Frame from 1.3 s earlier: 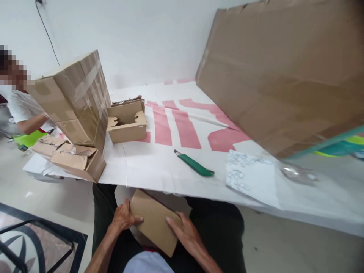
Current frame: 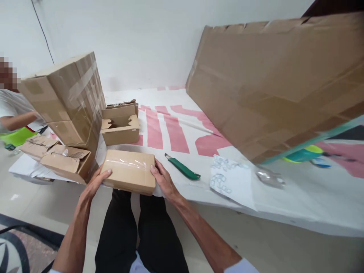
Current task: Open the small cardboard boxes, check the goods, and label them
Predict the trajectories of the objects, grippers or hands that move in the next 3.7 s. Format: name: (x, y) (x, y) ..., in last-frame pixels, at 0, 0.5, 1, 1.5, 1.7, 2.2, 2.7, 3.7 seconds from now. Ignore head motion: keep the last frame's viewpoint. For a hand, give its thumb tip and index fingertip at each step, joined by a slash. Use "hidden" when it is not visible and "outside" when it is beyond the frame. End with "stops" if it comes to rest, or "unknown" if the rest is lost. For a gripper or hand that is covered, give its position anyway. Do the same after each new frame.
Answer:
small taped cardboard box: (129, 171) (131, 164) (137, 170) (133, 171) (131, 171) (130, 172) (131, 172) (139, 169)
left hand: (110, 169)/(110, 163) (114, 174)/(105, 160) (119, 187)/(108, 160) (114, 181)/(106, 158) (113, 182)/(105, 160) (113, 180)/(112, 161) (114, 179)/(112, 163) (125, 187)/(116, 159)
right hand: (151, 165)/(148, 156) (153, 157)/(150, 146) (155, 178)/(153, 170) (151, 179)/(153, 167) (148, 179)/(150, 164) (146, 179)/(151, 163) (145, 181)/(152, 162) (166, 166)/(165, 157)

